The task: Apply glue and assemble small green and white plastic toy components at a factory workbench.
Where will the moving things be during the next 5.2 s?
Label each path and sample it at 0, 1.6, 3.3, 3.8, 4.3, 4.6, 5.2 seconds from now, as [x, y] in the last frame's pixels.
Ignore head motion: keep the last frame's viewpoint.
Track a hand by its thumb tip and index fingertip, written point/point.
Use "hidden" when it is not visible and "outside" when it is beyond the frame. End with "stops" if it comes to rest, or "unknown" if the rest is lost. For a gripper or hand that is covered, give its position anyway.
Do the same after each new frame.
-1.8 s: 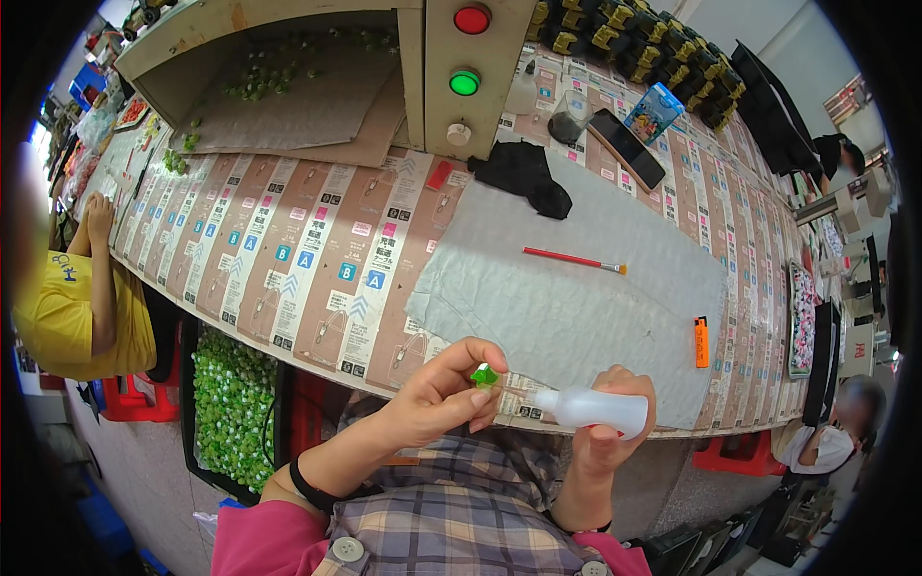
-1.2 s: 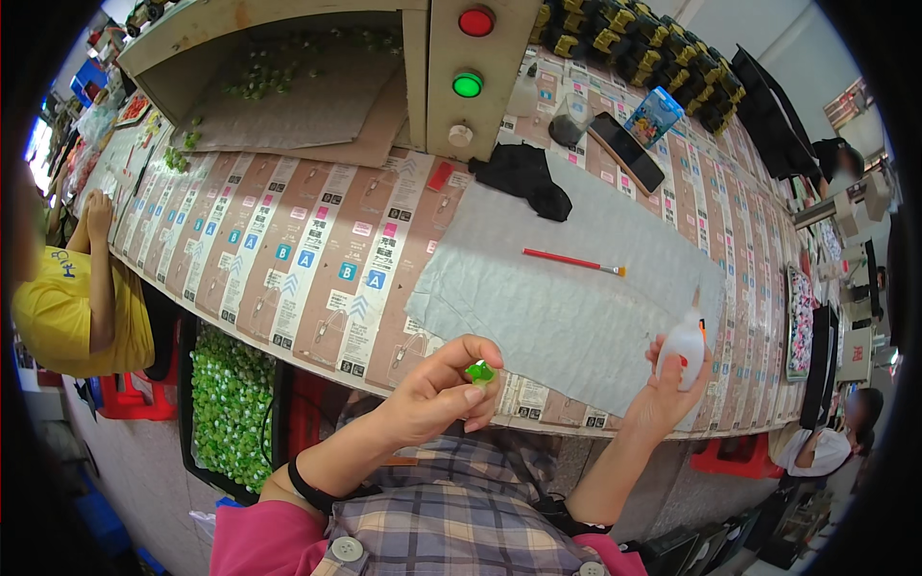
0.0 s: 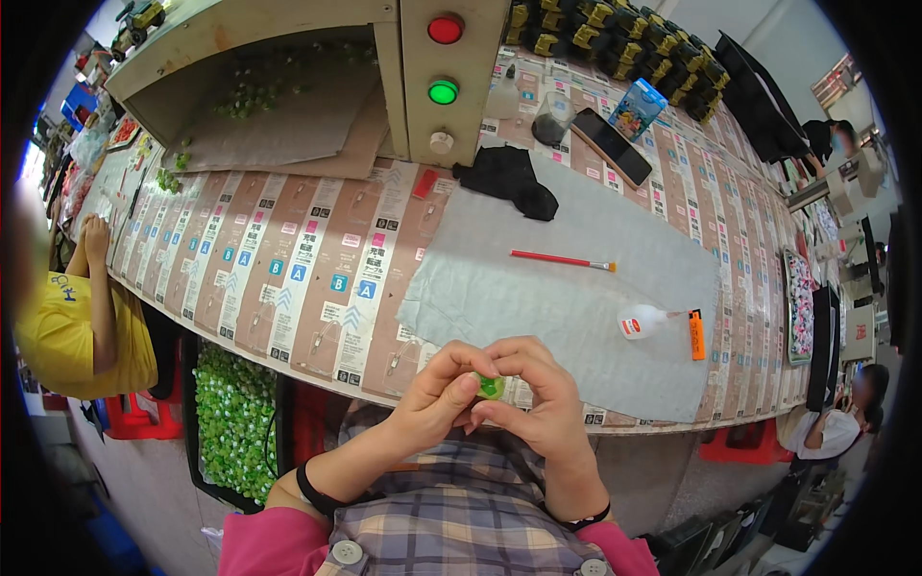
left hand: [468, 379]/[490, 372] [497, 431]/[511, 371] [501, 425]/[512, 372] [501, 425]/[512, 372] [500, 425]/[512, 372] [499, 425]/[513, 372] [478, 391]/[501, 370]

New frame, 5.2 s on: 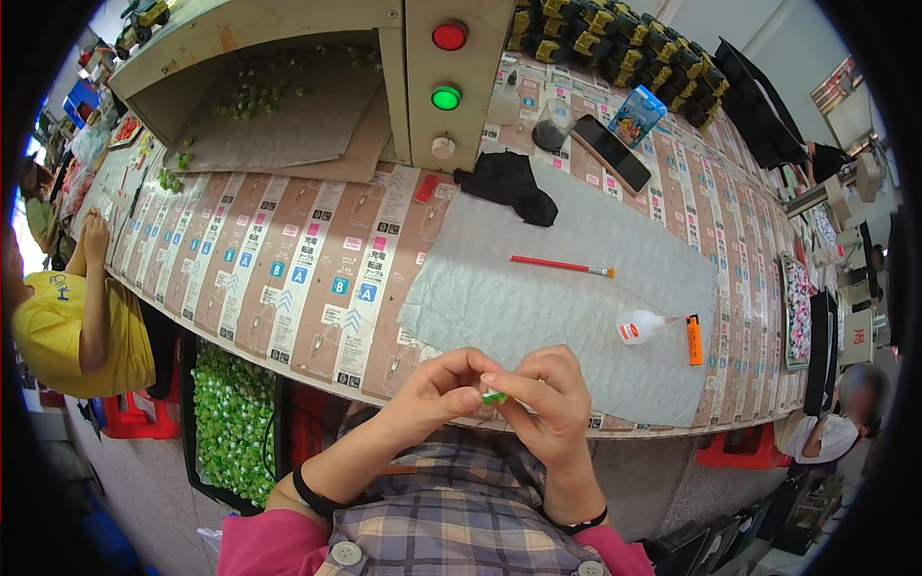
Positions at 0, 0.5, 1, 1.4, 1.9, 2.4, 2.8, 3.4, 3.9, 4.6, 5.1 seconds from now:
small green and white toy figure: [493, 395] [496, 391] [497, 387] [472, 380] hidden hidden hidden hidden hidden hidden hidden
left hand: [477, 394]/[499, 373] [495, 417]/[493, 377] [499, 416]/[499, 367] [475, 406]/[467, 366] [229, 400]/[212, 400] [333, 119]/[340, 108] [416, 94]/[419, 80] [375, 88]/[369, 73] [433, 64]/[435, 47] [424, 72]/[426, 57] [337, 73]/[331, 65]
right hand: [495, 398]/[491, 374] [500, 405]/[501, 368] [507, 397]/[512, 371] [493, 385]/[498, 363] [507, 351]/[505, 347] [497, 350]/[497, 347] [494, 357]/[495, 350] stops

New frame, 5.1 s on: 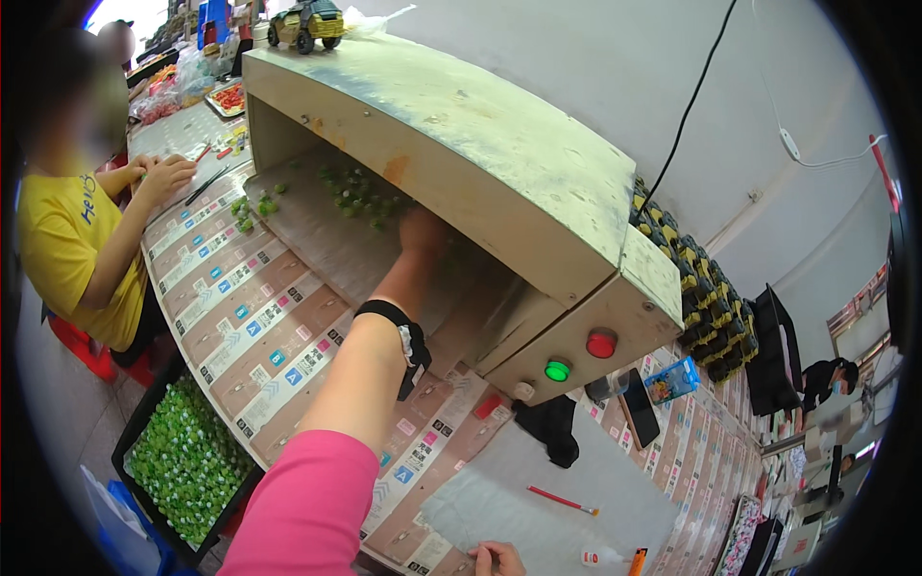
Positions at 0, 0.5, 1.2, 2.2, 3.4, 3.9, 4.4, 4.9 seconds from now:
small green and white toy figure: hidden hidden [460, 517] [494, 574] outside stops
left hand: [443, 219]/[441, 205] [448, 214]/[446, 189] [456, 525]/[459, 502] outside/[495, 563] outside/[492, 567] outside/[496, 572] stops
right hand: [480, 551]/[482, 545] [478, 550]/[480, 545] [477, 546]/[480, 543] outside/[507, 561] outside/[498, 567] outside/[495, 571] stops

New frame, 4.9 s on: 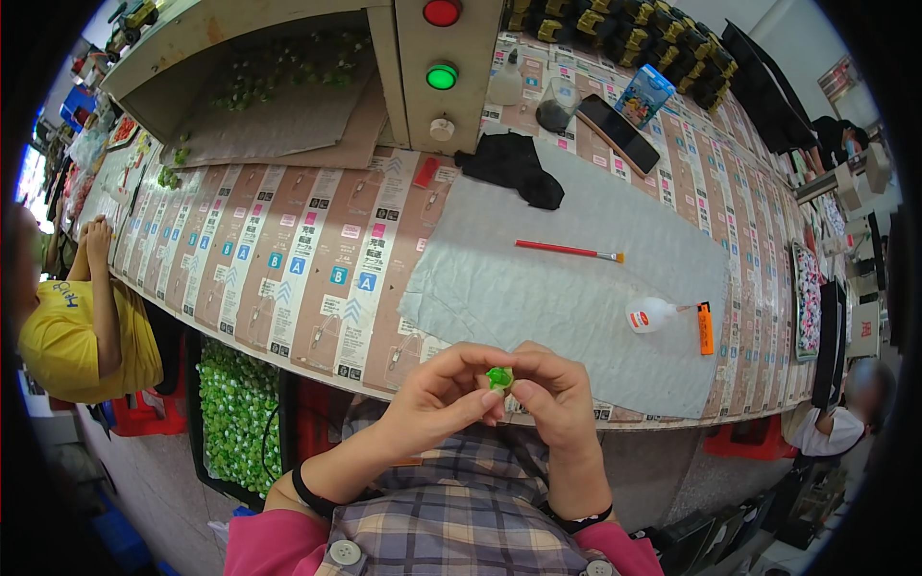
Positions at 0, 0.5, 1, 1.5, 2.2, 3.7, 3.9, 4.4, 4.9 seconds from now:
white plastic glue bottle: [651, 314] [651, 314] [651, 314] [651, 314] [651, 314] [608, 387] [598, 395] stops
small green and white toy figure: [498, 379] [498, 377] [504, 381] [510, 386] [506, 385] [481, 353] stops
left hand: [493, 397]/[510, 360] [491, 394]/[509, 358] [489, 388]/[514, 353] [497, 404]/[524, 360] [498, 400]/[522, 362] [476, 376]/[483, 340] stops
right hand: [517, 386]/[500, 363] [513, 389]/[499, 361] [506, 398]/[511, 374] [508, 401]/[517, 375] [511, 397]/[519, 377] [608, 419]/[617, 367] [604, 427]/[611, 375] [597, 421]/[608, 377] [590, 426]/[605, 373]

